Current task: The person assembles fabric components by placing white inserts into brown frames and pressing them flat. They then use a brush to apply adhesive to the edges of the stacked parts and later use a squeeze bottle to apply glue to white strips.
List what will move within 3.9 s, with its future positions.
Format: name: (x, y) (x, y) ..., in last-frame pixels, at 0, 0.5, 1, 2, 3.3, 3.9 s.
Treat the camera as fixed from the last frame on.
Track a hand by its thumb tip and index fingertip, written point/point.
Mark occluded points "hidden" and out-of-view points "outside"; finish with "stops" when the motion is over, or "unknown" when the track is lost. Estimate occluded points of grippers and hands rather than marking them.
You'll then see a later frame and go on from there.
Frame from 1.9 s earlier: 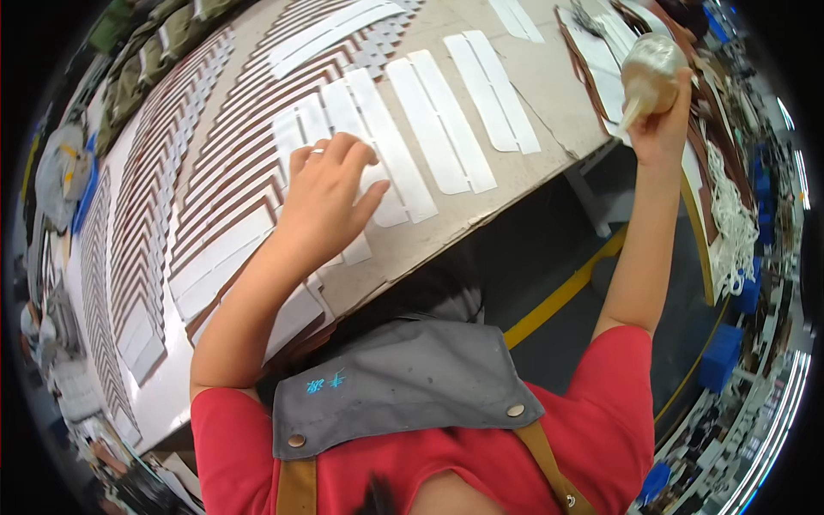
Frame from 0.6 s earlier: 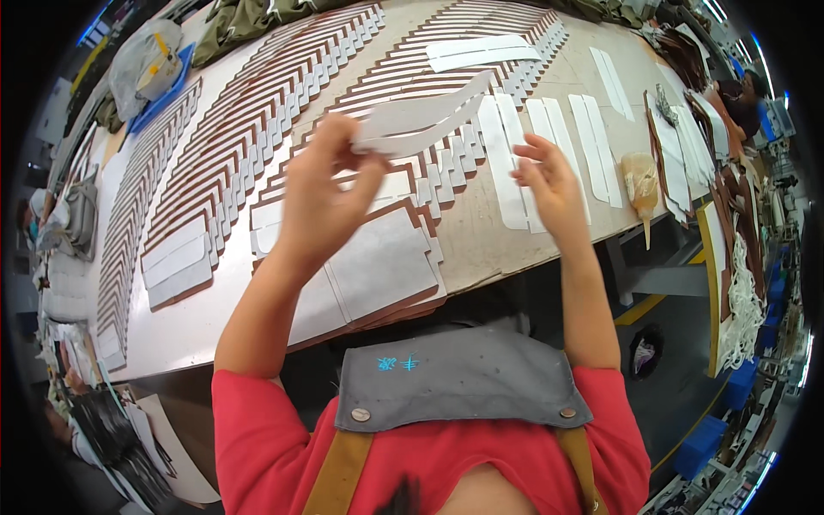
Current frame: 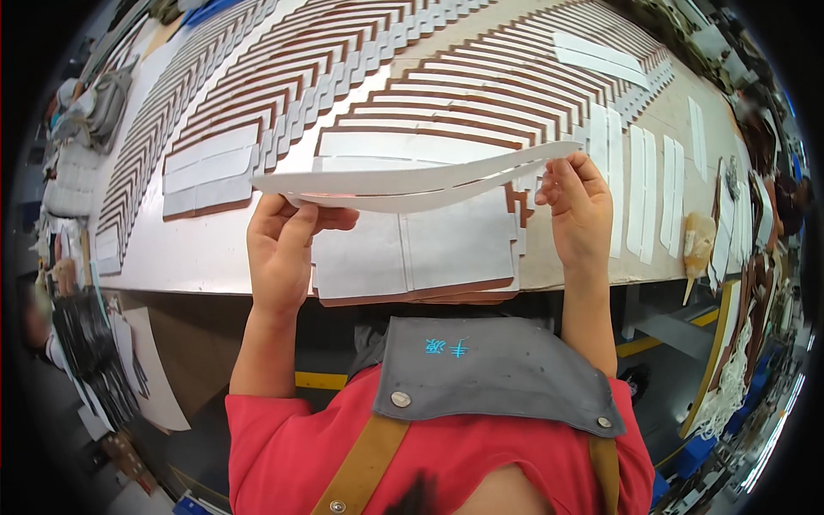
white slotted strip: (415, 184) (363, 175) (410, 229) stops
left hand: (307, 203)/(319, 187) (269, 227)/(271, 207) (331, 274)/(319, 267) (335, 270)/(335, 234) (383, 260)/(394, 239) (382, 262)/(403, 239)
right hand: (562, 160)/(557, 155) (506, 159)/(513, 132) (516, 242)/(529, 207) (510, 244)/(501, 222) (430, 205)/(425, 196) (431, 203)/(427, 194)

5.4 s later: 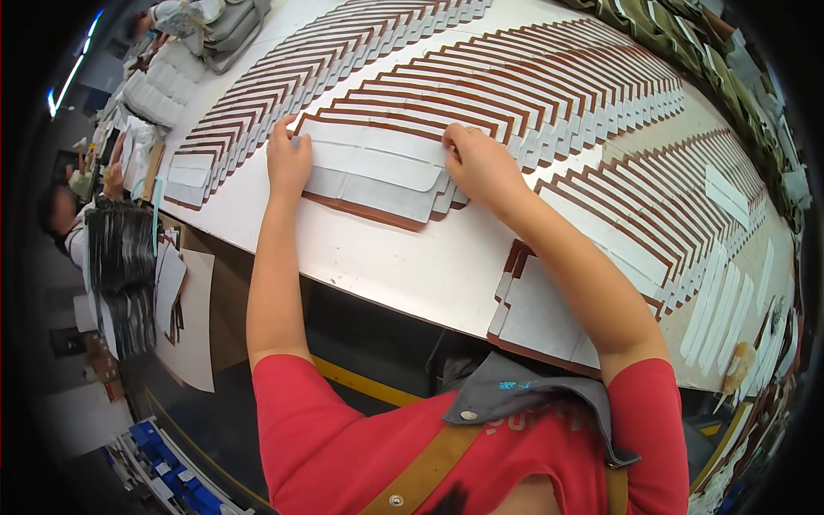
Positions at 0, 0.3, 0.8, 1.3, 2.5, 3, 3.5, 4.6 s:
white slotted strip: (371, 156) (392, 152) stops
white slotted strip: (706, 303) (706, 303) (699, 296) (753, 254) (584, 308) (587, 307) (589, 306) (598, 304)
brown-edged fabric panel: (368, 173) (394, 166) stops
brown-edged fabric panel: (554, 313) (554, 313) (554, 313) (554, 313) (554, 313) (554, 313) (554, 313) (581, 321)
left hand: (304, 135)/(294, 118) (279, 143)/(275, 128) (442, 123)/(446, 105) (556, 229)/(568, 208) (511, 315)/(514, 297) (515, 313)/(529, 284) (513, 310)/(529, 280) (544, 317)/(560, 306)
right hand: (451, 157)/(451, 141) (570, 146)/(569, 134) (703, 258)/(704, 263) (757, 262)/(755, 257) (629, 348)/(638, 327) (629, 347)/(634, 326) (629, 346)/(639, 318) (606, 294)/(609, 288)

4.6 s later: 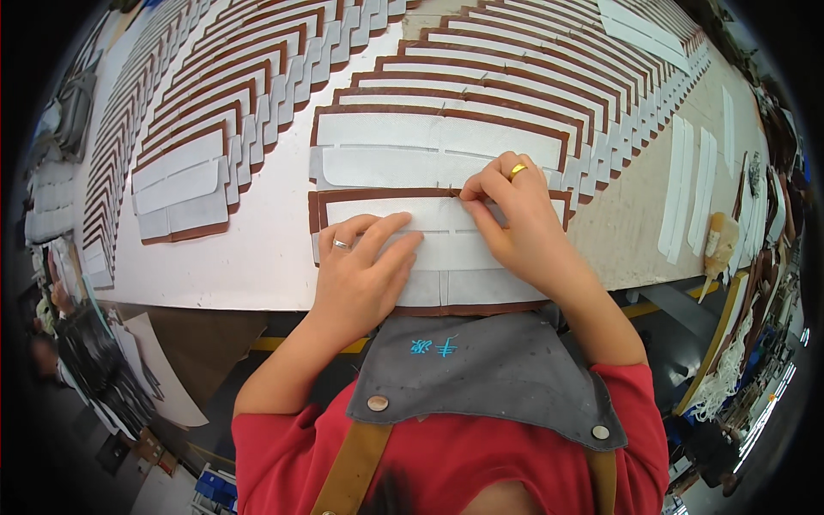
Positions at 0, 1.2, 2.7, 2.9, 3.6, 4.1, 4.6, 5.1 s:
white slotted strip: (444, 232) (202, 208) (171, 189) stops
white slotted strip: (676, 189) (676, 189) (665, 187) (661, 189) (582, 114) (468, 223) (442, 227) (437, 232)
brown-edged fabric panel: (444, 252) (208, 226) (174, 202) stops
left hand: (401, 259)/(412, 240) (136, 225)/(135, 215) (149, 149)/(143, 132) (267, 73)/(271, 49) (456, 182)/(452, 142) (350, 209)/(342, 182) (342, 265)/(321, 257) (347, 264)/(347, 236)
right hand: (475, 205)/(473, 198) (276, 158)/(271, 131) (669, 126)/(669, 124) (669, 140)/(667, 138) (664, 169)/(655, 149) (580, 194)/(569, 180) (544, 261)/(583, 218) (529, 268)/(533, 233)

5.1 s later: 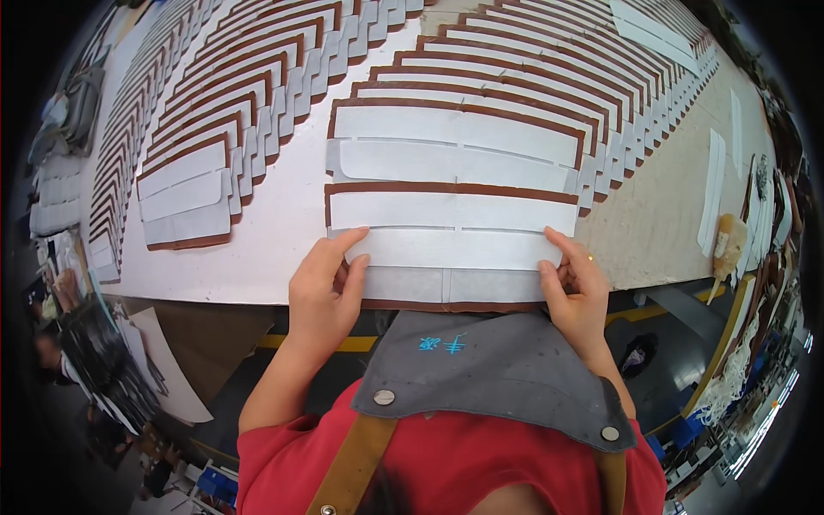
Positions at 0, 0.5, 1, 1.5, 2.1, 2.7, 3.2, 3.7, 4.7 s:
white slotted strip: (453, 229) (452, 229) (450, 231) (455, 229) (456, 231) (457, 230) (442, 231) (433, 232) (217, 241)
brown-edged fabric panel: (449, 251) (449, 251) (449, 251) (450, 250) (451, 251) (451, 249) (448, 249) (440, 247) (261, 232)
left hand: (362, 260)/(363, 231) (363, 260)/(363, 225) (353, 263)/(355, 232) (427, 257)/(445, 236) (423, 259)/(449, 239) (424, 255)/(451, 236) (374, 246)/(392, 222) (331, 222)/(310, 176) (177, 254)/(155, 231)
right hand: (544, 266)/(548, 231) (546, 266)/(550, 228) (554, 255)/(554, 224) (478, 200)/(479, 186) (481, 204)/(484, 195) (559, 254)/(546, 234) (496, 201)/(499, 191) (502, 206)/(507, 199) (343, 146)/(352, 141)

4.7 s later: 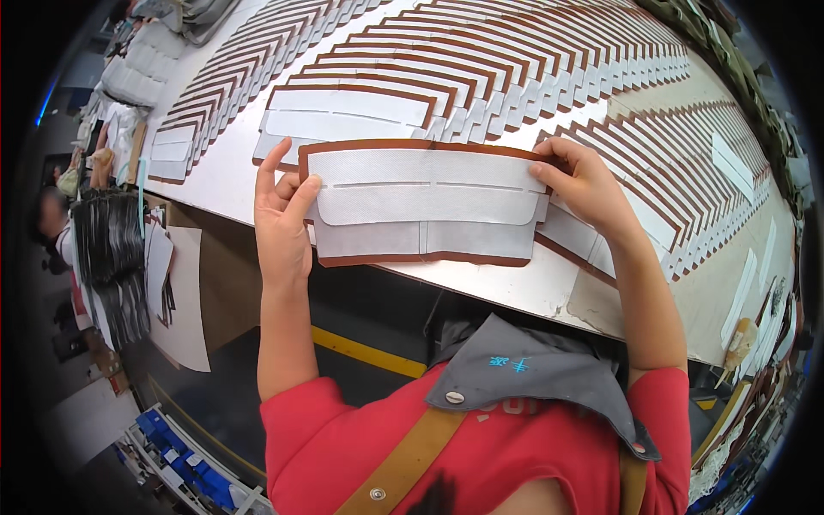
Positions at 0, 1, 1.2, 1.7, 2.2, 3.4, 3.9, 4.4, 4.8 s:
white slotted strip: (427, 185) (395, 150) (511, 209) (609, 244) (612, 248) (608, 230) (525, 163) (322, 126) (322, 122)
brown-edged fabric panel: (425, 203) (422, 207) (500, 252) (550, 273) (543, 273) (551, 272) (446, 216) (322, 148) (325, 147)
left hand: (318, 178)/(294, 144) (323, 183)/(298, 142) (400, 221)/(387, 169) (470, 243)/(482, 204) (464, 244)/(479, 209) (464, 243)/(471, 192) (320, 173)/(292, 135) (250, 117)/(241, 98) (254, 121)/(250, 100)
right hand: (534, 168)/(534, 167) (539, 178)/(534, 171) (610, 232)/(603, 213) (510, 287)/(520, 231) (535, 292)/(555, 240) (577, 245)/(581, 240) (563, 216)/(565, 193) (420, 114)/(422, 94) (418, 119)/(408, 105)

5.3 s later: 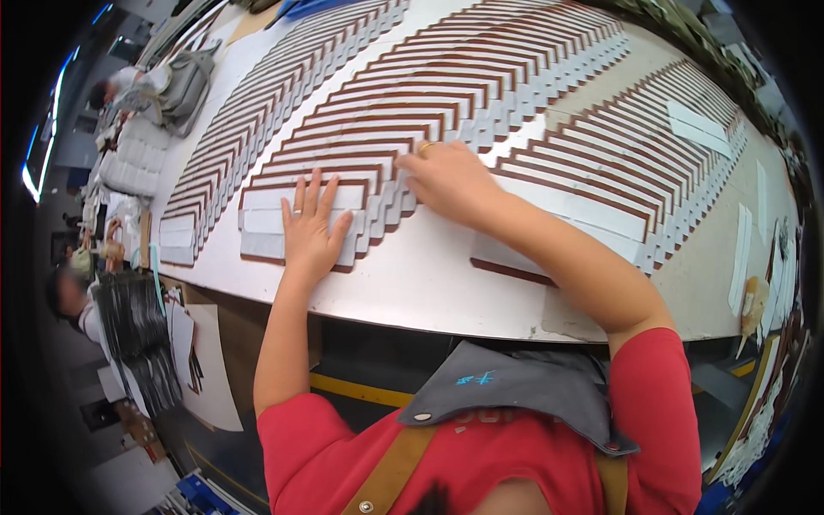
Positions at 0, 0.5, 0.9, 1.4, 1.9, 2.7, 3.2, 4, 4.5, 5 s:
left hand: (349, 214)/(337, 177) (356, 195)/(352, 168) (367, 171)/(365, 161) (389, 131)/(397, 120) (417, 106)/(411, 106) (441, 74)/(437, 72) (453, 53)/(460, 52) (472, 27)/(478, 27) (471, 21)/(481, 24) (488, 12)/(492, 8)
right hand: (417, 179)/(412, 172) (671, 214)/(666, 204) (682, 237)/(679, 226) (694, 249)/(691, 237) (699, 260)/(697, 248) (699, 267)/(696, 256) (697, 269)/(693, 260) (694, 274)/(691, 263) stops

